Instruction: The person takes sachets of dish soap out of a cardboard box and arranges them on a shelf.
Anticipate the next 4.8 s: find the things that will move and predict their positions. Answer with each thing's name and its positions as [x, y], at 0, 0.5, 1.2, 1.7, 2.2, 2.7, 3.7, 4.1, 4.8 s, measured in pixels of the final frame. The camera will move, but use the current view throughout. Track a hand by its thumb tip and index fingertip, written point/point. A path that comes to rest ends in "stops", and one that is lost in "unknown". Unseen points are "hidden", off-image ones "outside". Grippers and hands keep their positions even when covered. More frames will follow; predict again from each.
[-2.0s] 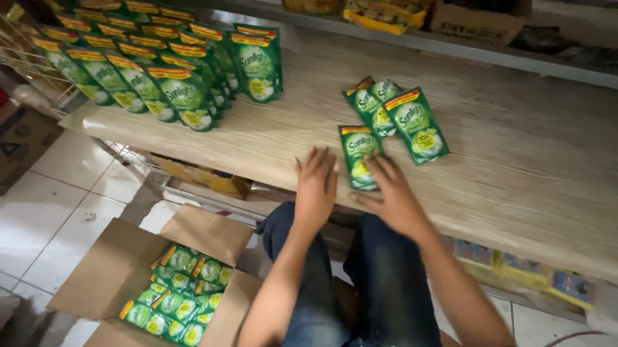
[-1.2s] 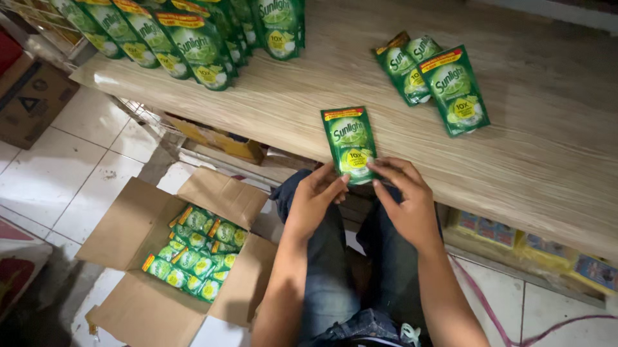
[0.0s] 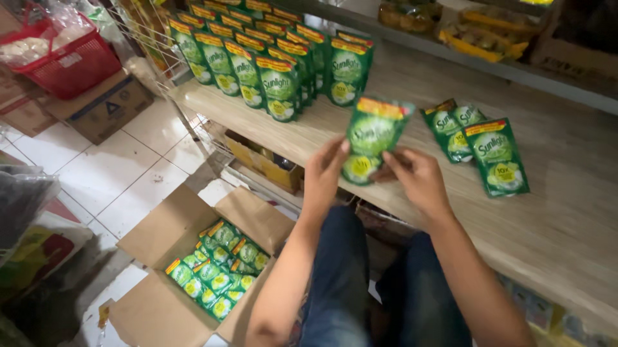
green Sunlight dish soap sachet: [373, 140] [345, 71] [337, 62] [342, 64] [352, 57] stops
green Sunlight dish soap sachet: [496, 157] [496, 157] [496, 157] [496, 157] [496, 157] [483, 162] [421, 176] [409, 179] [378, 117]
left hand: [347, 146]/[349, 137] [333, 114]/[320, 85] [344, 123]/[327, 89] [345, 118]/[327, 92] [346, 115]/[343, 90] [440, 174]/[443, 163] [395, 188]/[395, 178] [380, 186]/[387, 184] [350, 126]/[350, 121]
right hand: [386, 157]/[380, 154] [355, 92]/[353, 92] [347, 107]/[353, 88] [348, 107]/[354, 91] [387, 121]/[392, 110] [481, 177]/[504, 163] [437, 203]/[442, 183] [424, 208]/[425, 184] [390, 141]/[388, 138]

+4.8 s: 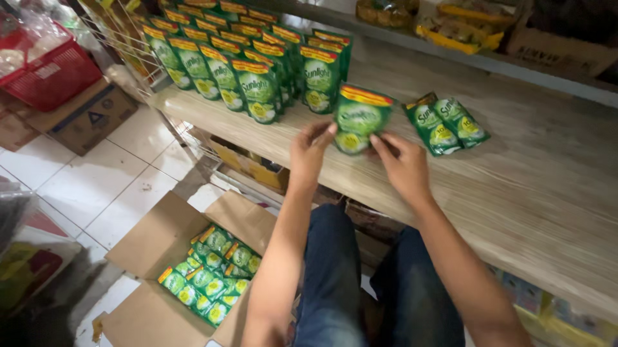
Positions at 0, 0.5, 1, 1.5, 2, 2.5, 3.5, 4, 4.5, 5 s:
green Sunlight dish soap sachet: [359, 120] [310, 86] [309, 79] stops
green Sunlight dish soap sachet: [432, 124] [432, 124] [432, 124] [432, 124] [408, 134] [403, 150] [414, 139] [419, 141] [427, 128] [427, 125]
left hand: [333, 129]/[333, 124] [317, 129]/[300, 108] [316, 129]/[302, 97] [359, 139]/[363, 115] [382, 147]/[380, 133] [387, 143]/[379, 133] [399, 108]/[398, 117] [408, 102]/[409, 109] [401, 143]/[404, 145] [393, 149]/[392, 146]
right hand: [373, 143]/[372, 139] [326, 115]/[330, 104] [324, 123]/[329, 103] [377, 125]/[383, 109] [404, 164]/[410, 147] [412, 170]/[427, 129] [429, 155]/[423, 149] [432, 153]/[423, 152] [441, 150]/[432, 150] [434, 152]/[431, 154]

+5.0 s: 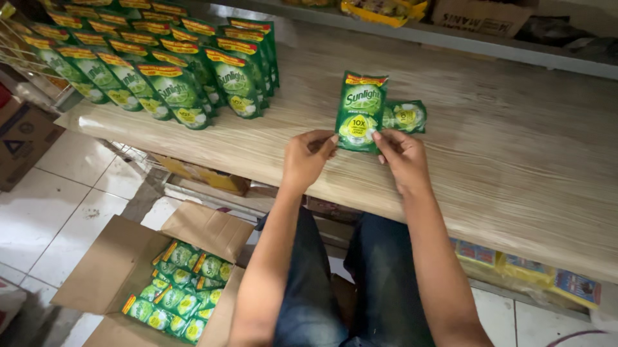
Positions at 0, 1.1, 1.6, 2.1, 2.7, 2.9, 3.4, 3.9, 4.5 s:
green Sunlight dish soap sachet: [361, 112] [259, 106] [224, 92] stops
green Sunlight dish soap sachet: [401, 117] [401, 117] [401, 117] [401, 117] [401, 117] [381, 120] [382, 119] [361, 127] [376, 115]
left hand: [335, 139]/[334, 137] [243, 135]/[218, 115] [244, 128]/[214, 102] [249, 134]/[220, 109] [339, 137]/[322, 100] [356, 125]/[349, 112] [351, 118]/[345, 113] [331, 105]/[340, 114] [360, 119]/[356, 116]
right hand: [374, 135]/[373, 138] [282, 123]/[284, 127] [252, 119]/[253, 116] [253, 119]/[255, 116] [347, 129]/[346, 111] [385, 102]/[388, 90] [381, 102]/[388, 100] [379, 112]/[376, 110] [398, 87]/[392, 92]

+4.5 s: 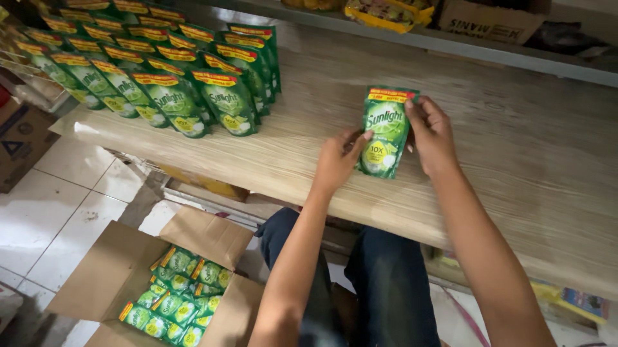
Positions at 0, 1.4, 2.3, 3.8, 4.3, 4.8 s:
green Sunlight dish soap sachet: [385, 132] [348, 130] [237, 115] hidden hidden hidden
left hand: [367, 135]/[363, 130] [341, 134]/[333, 109] [233, 172]/[212, 149] [202, 297]/[183, 288] [212, 304]/[191, 276] [204, 286]/[204, 275]
right hand: [408, 103]/[401, 107] [371, 132]/[362, 154] [254, 127]/[254, 120] [226, 284]/[217, 262] [218, 284]/[202, 258] [214, 283]/[200, 257]

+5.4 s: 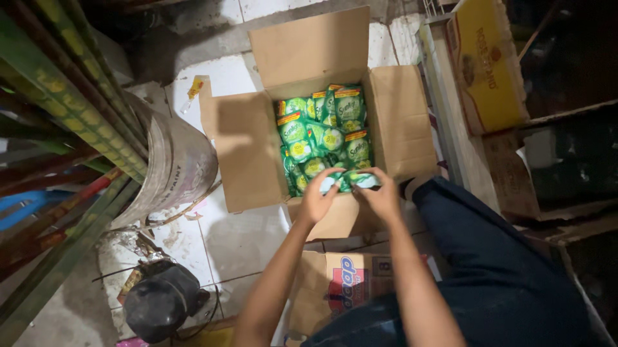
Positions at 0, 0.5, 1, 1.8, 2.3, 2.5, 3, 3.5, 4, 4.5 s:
bunch of green soap sachets: [350, 180] [348, 162] [357, 168] [358, 184] [354, 187] [352, 187] [350, 191] [355, 184] [381, 198] outside
bunch of green soap sachets: hidden hidden hidden [299, 148] [312, 145] [309, 145] [312, 152] [318, 148] [326, 183] outside
left hand: [337, 184]/[338, 170] [338, 184]/[330, 164] [320, 170]/[307, 156] [314, 163]/[315, 156] [330, 142]/[356, 126] [322, 146]/[344, 118] [329, 148]/[342, 120] [326, 148]/[331, 134] [312, 193]/[323, 178] outside
right hand: [353, 185]/[358, 172] [358, 176]/[360, 161] [366, 172]/[369, 165] [364, 187]/[369, 177] [360, 190]/[365, 180] [358, 191]/[362, 181] [356, 193]/[361, 184] [364, 188]/[368, 179] [389, 205]/[396, 198] outside

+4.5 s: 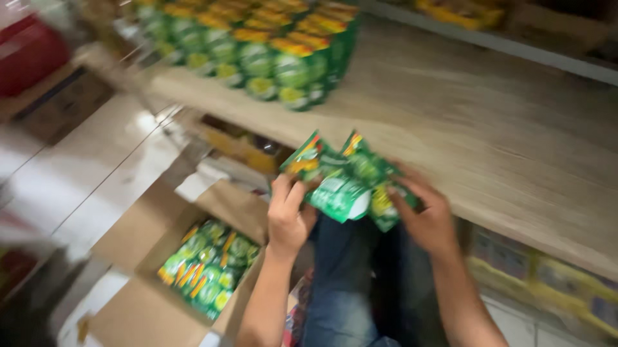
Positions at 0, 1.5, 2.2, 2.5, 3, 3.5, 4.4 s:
bunch of green soap sachets: [379, 181] [522, 150] [514, 145] [514, 145] hidden hidden hidden
bunch of green soap sachets: [326, 180] [448, 115] [438, 111] [438, 111] hidden hidden hidden
green Sunlight dish soap sachet: hidden [475, 172] [498, 185] [357, 193] [247, 224] [270, 206] [262, 207]
left hand: [312, 196]/[314, 181] [446, 135]/[432, 104] [429, 171]/[433, 143] [314, 186]/[334, 187] [208, 233]/[243, 207] [214, 221]/[251, 198] [287, 247]/[254, 209]
right hand: [391, 193]/[392, 175] [461, 188]/[488, 169] [521, 180]/[526, 183] [379, 185]/[383, 181] [277, 258]/[261, 234] [291, 223]/[290, 195] [299, 217]/[292, 216]

